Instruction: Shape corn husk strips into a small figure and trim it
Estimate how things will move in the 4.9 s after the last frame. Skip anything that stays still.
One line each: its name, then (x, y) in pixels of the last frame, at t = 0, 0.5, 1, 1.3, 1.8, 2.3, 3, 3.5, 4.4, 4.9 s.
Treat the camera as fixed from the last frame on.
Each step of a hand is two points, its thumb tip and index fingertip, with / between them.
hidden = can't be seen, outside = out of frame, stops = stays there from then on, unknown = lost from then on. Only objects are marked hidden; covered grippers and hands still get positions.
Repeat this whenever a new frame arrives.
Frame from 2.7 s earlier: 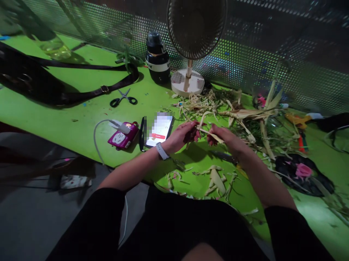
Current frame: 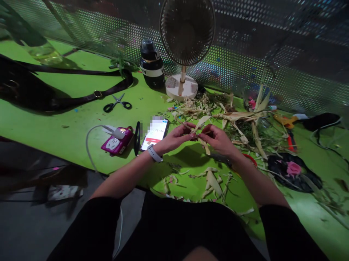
pale corn husk strip figure: (198, 133) (192, 129) (194, 137) (198, 134) (197, 133) (189, 130) (197, 129) (197, 135) (194, 136) (196, 138)
left hand: (195, 136)/(198, 128) (193, 130)/(189, 124) (193, 143)/(195, 141) (197, 138)/(200, 133) (198, 136)/(196, 131) (191, 127)/(188, 125) (197, 134)/(195, 133) (198, 137)/(197, 137) (198, 139)/(190, 132) (198, 144)/(197, 136)
right hand: (198, 135)/(201, 135) (196, 133)/(198, 127) (197, 137)/(195, 136) (200, 131)/(200, 132) (200, 132)/(199, 132) (195, 139)/(194, 140) (204, 127)/(203, 125) (200, 136)/(197, 135) (197, 137)/(199, 128) (199, 137)/(199, 137)

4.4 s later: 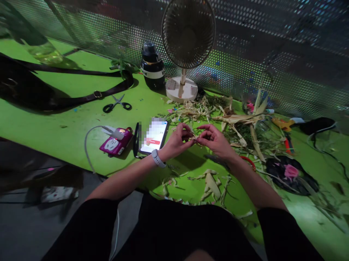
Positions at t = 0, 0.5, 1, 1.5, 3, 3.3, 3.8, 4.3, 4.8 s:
pale corn husk strip figure: (194, 138) (196, 140) (200, 149) (201, 149) (192, 131) (192, 130) (190, 126) (192, 131) (191, 134)
left hand: (198, 141)/(190, 134) (197, 146)/(196, 138) (200, 151)/(199, 155) (203, 149)/(200, 156) (194, 132)/(196, 130) (194, 130)/(196, 129) (192, 130)/(193, 126) (196, 136)/(192, 134) (193, 133)/(193, 134)
right hand: (197, 139)/(198, 130) (199, 139)/(199, 139) (198, 137)/(200, 138) (201, 130)/(202, 136) (194, 141)/(193, 137) (191, 141)/(194, 147) (194, 140)/(196, 146) (194, 139)/(195, 146) (199, 142)/(204, 150)

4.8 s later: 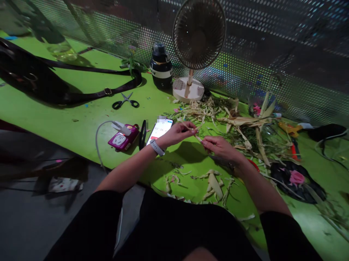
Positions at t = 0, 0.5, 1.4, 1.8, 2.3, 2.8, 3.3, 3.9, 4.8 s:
pale corn husk strip figure: (196, 133) (204, 154) (207, 150) (204, 135) (197, 128) (197, 130) (198, 134) (207, 148) (195, 133)
left hand: (198, 133)/(197, 134) (207, 159)/(199, 159) (209, 145)/(204, 150) (202, 133)/(204, 137) (200, 133)/(202, 130) (199, 132)/(199, 132) (205, 137)/(201, 141) (209, 151)/(208, 154) (194, 125)/(201, 132)
right hand: (203, 142)/(208, 150) (198, 143)/(207, 150) (203, 134)/(210, 143) (214, 123)/(213, 133) (197, 141)/(196, 149) (203, 140)/(208, 152) (205, 131)/(210, 149) (208, 134)/(210, 149) (201, 136)/(201, 142)

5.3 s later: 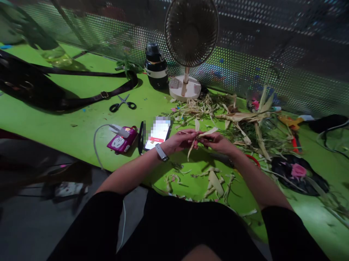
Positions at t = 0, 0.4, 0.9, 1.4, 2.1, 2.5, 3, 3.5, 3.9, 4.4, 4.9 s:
pale corn husk strip figure: (197, 136) (196, 132) (188, 127) (194, 132) (193, 129) (194, 133) (193, 136) (198, 134) (193, 131) (197, 132) (196, 131)
left hand: (197, 135)/(201, 135) (198, 132)/(200, 129) (191, 126)/(190, 121) (193, 136)/(198, 134) (194, 128)/(190, 127) (196, 138)/(194, 134) (192, 139)/(197, 136) (197, 135)/(198, 130) (195, 132)/(192, 128) (199, 135)/(199, 133) (197, 132)/(195, 132)
right hand: (198, 142)/(196, 143) (198, 136)/(194, 139) (192, 141)/(192, 142) (199, 133)/(199, 135) (197, 135)/(196, 128) (197, 138)/(193, 137) (195, 139)/(195, 139) (197, 131)/(198, 132) (197, 138)/(194, 137) (199, 131)/(200, 133) (200, 134)/(198, 133)

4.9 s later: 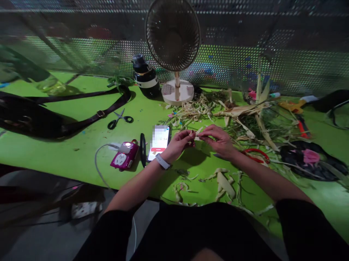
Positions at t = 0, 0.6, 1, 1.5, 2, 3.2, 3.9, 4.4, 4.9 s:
pale corn husk strip figure: (196, 135) (196, 136) (197, 139) (199, 140) (200, 139) (202, 143) (183, 126) (197, 128) (209, 132)
left hand: (197, 135)/(195, 136) (198, 139)/(193, 135) (199, 141)/(195, 138) (203, 145)/(198, 139) (204, 146)/(198, 138) (203, 142)/(205, 146) (181, 118)/(184, 123) (198, 122)/(199, 126) (209, 127)/(204, 134)
right hand: (200, 138)/(198, 137) (197, 141)/(201, 134) (198, 140)/(201, 133) (199, 136)/(200, 131) (200, 134)/(201, 136) (202, 129)/(201, 136) (202, 131)/(207, 136) (226, 109)/(228, 119) (202, 121)/(208, 128)

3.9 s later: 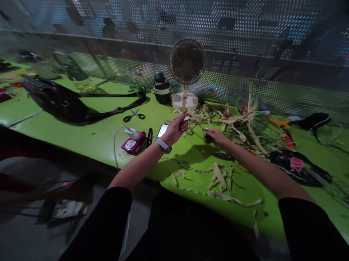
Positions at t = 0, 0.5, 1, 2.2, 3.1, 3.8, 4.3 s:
pale corn husk strip figure: (187, 118) (197, 121) (207, 127) (198, 125) (201, 124) (197, 121) (194, 120)
left hand: (186, 112)/(188, 117) (199, 115)/(199, 121) (207, 122)/(203, 129) (200, 121)/(198, 127) (203, 123)/(201, 128) (201, 122)/(201, 119) (199, 121)/(198, 118)
right hand: (202, 131)/(205, 136) (222, 114)/(224, 123) (202, 118)/(206, 126) (198, 123)/(201, 132) (206, 118)/(208, 128) (197, 129)/(198, 134) (195, 132)/(197, 138)

